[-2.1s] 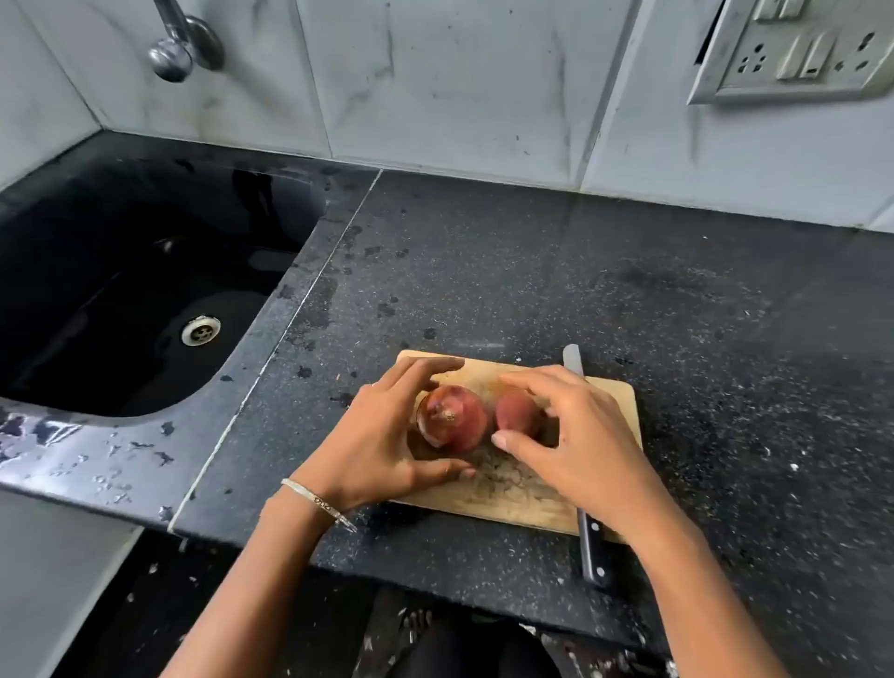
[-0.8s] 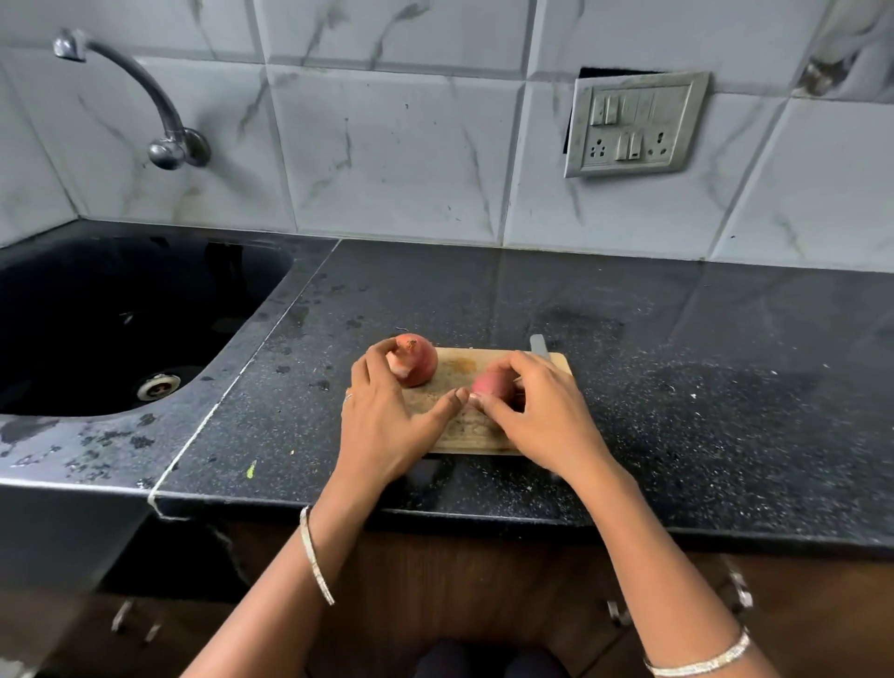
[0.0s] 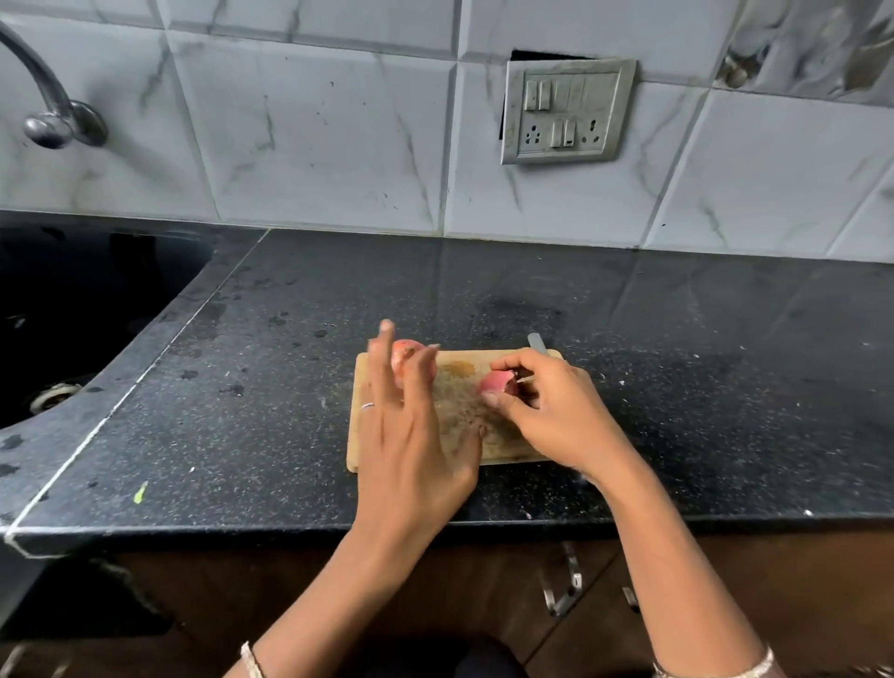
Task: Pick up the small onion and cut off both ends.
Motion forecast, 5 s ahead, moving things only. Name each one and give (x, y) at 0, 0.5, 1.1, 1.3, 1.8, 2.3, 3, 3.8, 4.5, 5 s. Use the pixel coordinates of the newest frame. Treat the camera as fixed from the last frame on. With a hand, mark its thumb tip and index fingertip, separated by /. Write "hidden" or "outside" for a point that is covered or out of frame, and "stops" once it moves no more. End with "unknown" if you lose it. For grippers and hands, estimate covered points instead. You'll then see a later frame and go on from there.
small red onion: (499, 384) (472, 389) (487, 383) stops
black-handled knife: (538, 344) (538, 344) (568, 386) (538, 410) (538, 411) (528, 401) (518, 391) (563, 366) (519, 352) (520, 336)
left hand: (478, 426)/(432, 353) (489, 408)/(472, 369) (506, 396)/(497, 364) (503, 394)/(498, 365) (504, 393)/(502, 363) (505, 392)/(497, 361) (507, 395)/(500, 366) (495, 400)/(479, 365) (490, 404)/(480, 365) (492, 400)/(488, 364)
right hand: (484, 394)/(486, 367) (525, 370)/(538, 365) (578, 402)/(570, 385) (546, 422)/(541, 383) (547, 427)/(539, 381) (537, 426)/(530, 376) (531, 403)/(522, 365) (555, 376)/(560, 401) (500, 362)/(513, 400) (507, 357)/(519, 381)

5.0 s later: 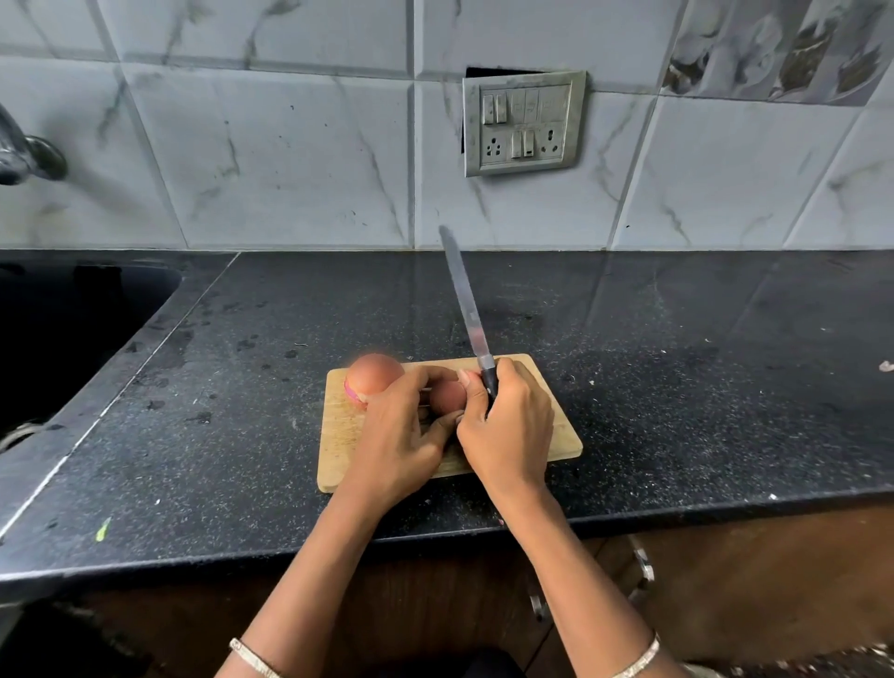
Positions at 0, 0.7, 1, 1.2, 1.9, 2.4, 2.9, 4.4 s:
small red onion: (448, 396) (449, 385) (449, 375) (474, 378) (470, 394) stops
black-handled knife: (481, 345) (481, 361) (501, 357) (503, 358) (503, 370) (501, 407) (491, 392) (500, 407)
left hand: (459, 410)/(454, 375) (471, 388)/(452, 372) (467, 352)/(451, 350) (470, 349)/(485, 362) (477, 413)/(485, 373) (483, 404)/(471, 377) (482, 401)/(469, 380) (486, 408)/(479, 383)
right hand: (470, 366)/(484, 389) (489, 392)/(486, 392) (480, 392)/(468, 375) (445, 385)/(466, 373) (485, 405)/(486, 382) (512, 424)/(502, 379) (505, 412)/(491, 367) (514, 450)/(512, 375)

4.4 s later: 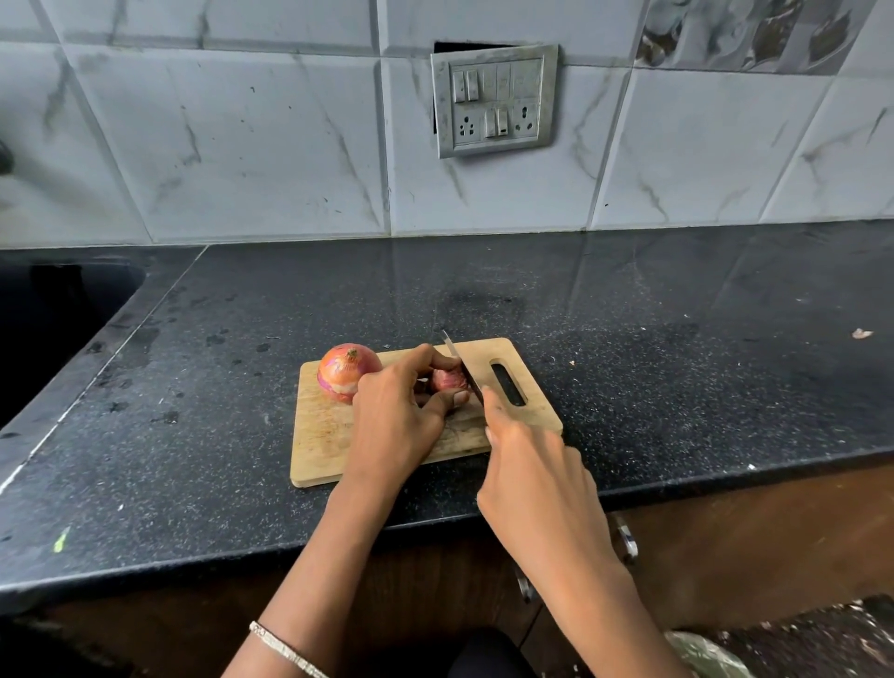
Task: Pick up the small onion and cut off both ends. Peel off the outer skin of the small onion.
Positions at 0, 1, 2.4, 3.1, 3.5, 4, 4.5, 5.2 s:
small red onion: (447, 380) (443, 376) (435, 367) (444, 340) (453, 343) stops
black-handled knife: (476, 391) (492, 380) (518, 353) (486, 331) (466, 317) stops
left hand: (465, 393)/(455, 369) (458, 390)/(446, 367) (437, 378)/(444, 345) (451, 347)/(445, 321) (438, 339)/(452, 325) (443, 347)/(451, 330) (470, 366)/(450, 331) (444, 343)/(455, 337)
right hand: (492, 435)/(487, 358) (507, 407)/(499, 349) (519, 353)/(520, 342) (465, 351)/(451, 315) (446, 366)/(447, 318) (467, 355)/(455, 315) (473, 350)/(455, 317) (500, 331)/(487, 319)

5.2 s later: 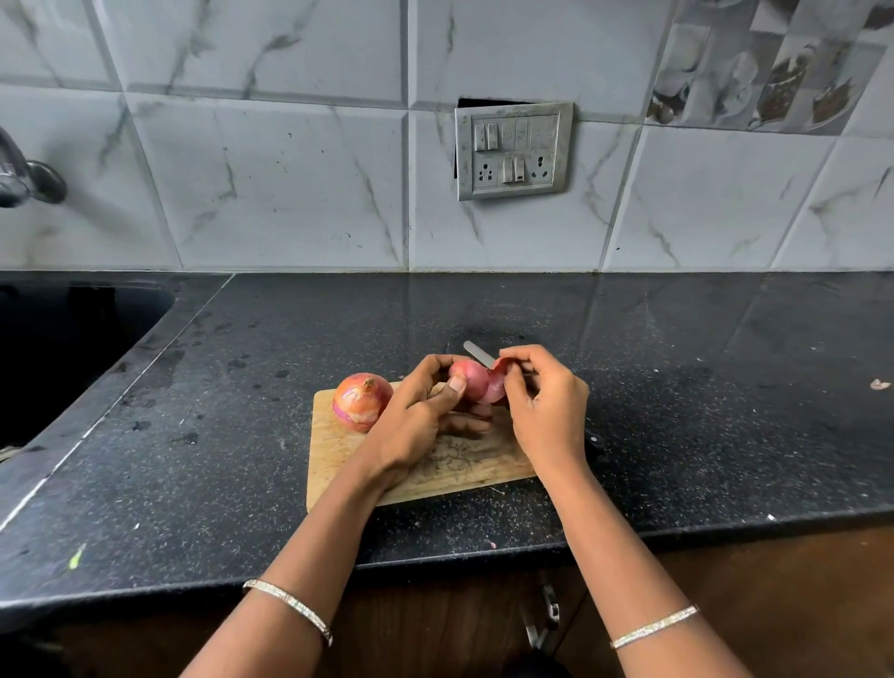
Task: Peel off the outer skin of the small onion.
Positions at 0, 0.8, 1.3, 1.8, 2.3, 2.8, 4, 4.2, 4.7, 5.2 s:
piece of onion skin: (496, 382) (513, 391) (497, 381) (510, 377) hidden hidden (497, 435) stops
left hand: (460, 377)/(470, 372) (453, 375)/(477, 362) (461, 375)/(481, 366) (484, 401)/(483, 362) (482, 388)/(469, 361) (491, 407)/(474, 367) (469, 397)/(469, 362) stops
right hand: (515, 367)/(502, 355) (535, 388)/(520, 378) (475, 391)/(481, 377) (507, 376)/(496, 374) (487, 391)/(478, 353) (507, 421)/(494, 384) (483, 383)/(483, 365) (481, 383)/(483, 362) (491, 383)/(487, 364) (486, 381)/(483, 374)

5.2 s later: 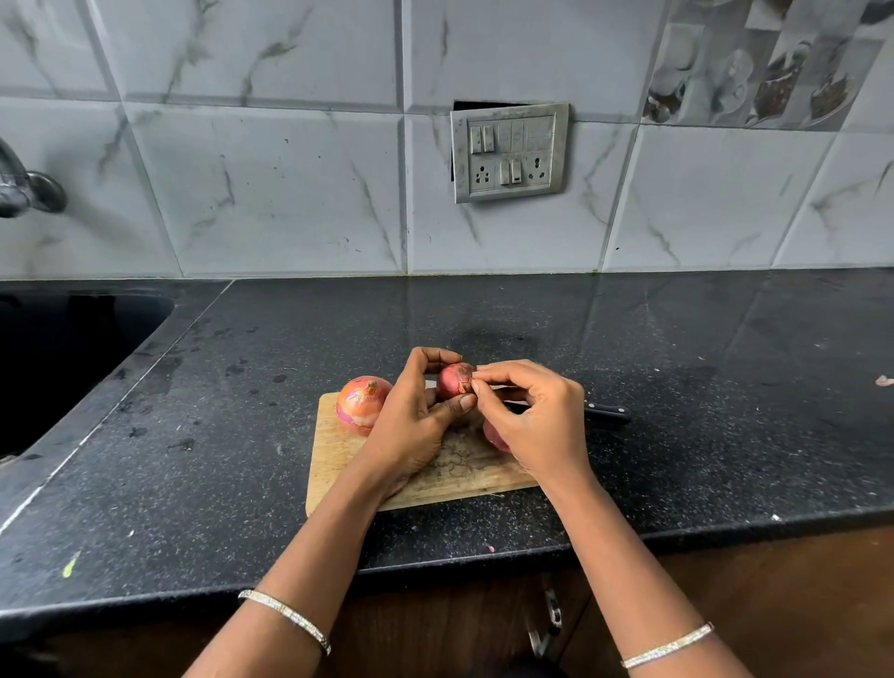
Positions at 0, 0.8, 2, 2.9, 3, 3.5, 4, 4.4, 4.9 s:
right hand: (483, 382)/(480, 375) (481, 383)/(479, 372) (474, 387)/(477, 358) (478, 389)/(481, 362) (481, 390)/(480, 363) (479, 382)/(479, 373) (489, 389)/(485, 389) (508, 376)/(493, 377) (478, 391)/(482, 361)

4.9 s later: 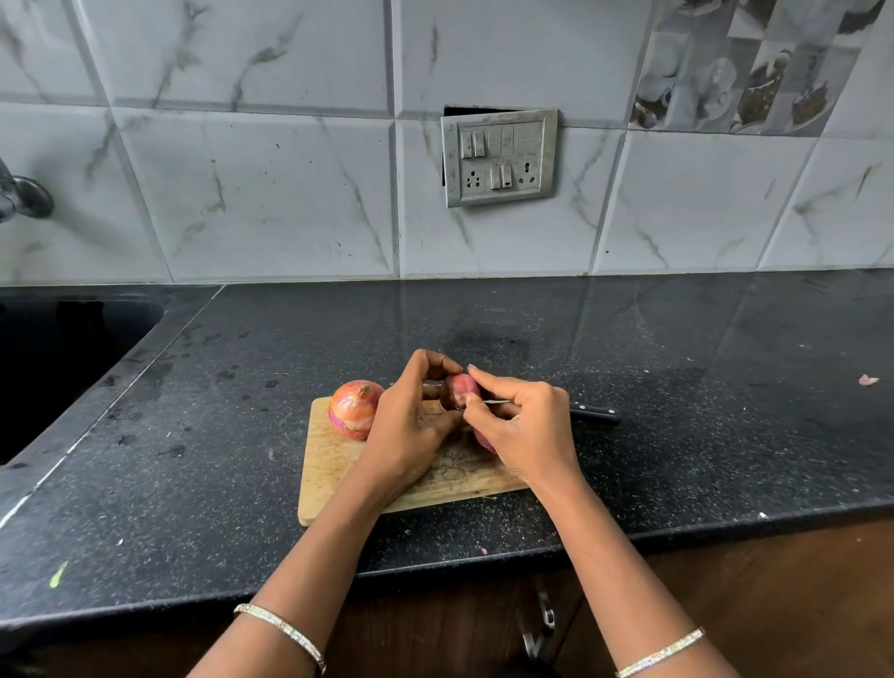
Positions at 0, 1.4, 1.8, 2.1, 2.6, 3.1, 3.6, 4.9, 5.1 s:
left hand: (462, 414)/(454, 374) (470, 410)/(455, 373) (469, 409)/(457, 376) (482, 408)/(457, 373) (464, 409)/(457, 369) (464, 404)/(466, 367) (459, 393)/(465, 362) (469, 406)/(468, 365) (474, 414)/(470, 363)
right hand: (470, 394)/(473, 365) (473, 391)/(468, 380) (478, 394)/(478, 397) (496, 387)/(496, 386) (467, 386)/(473, 364) (486, 392)/(478, 380) (514, 361)/(499, 366) (463, 389)/(474, 377) (467, 388)/(477, 379)

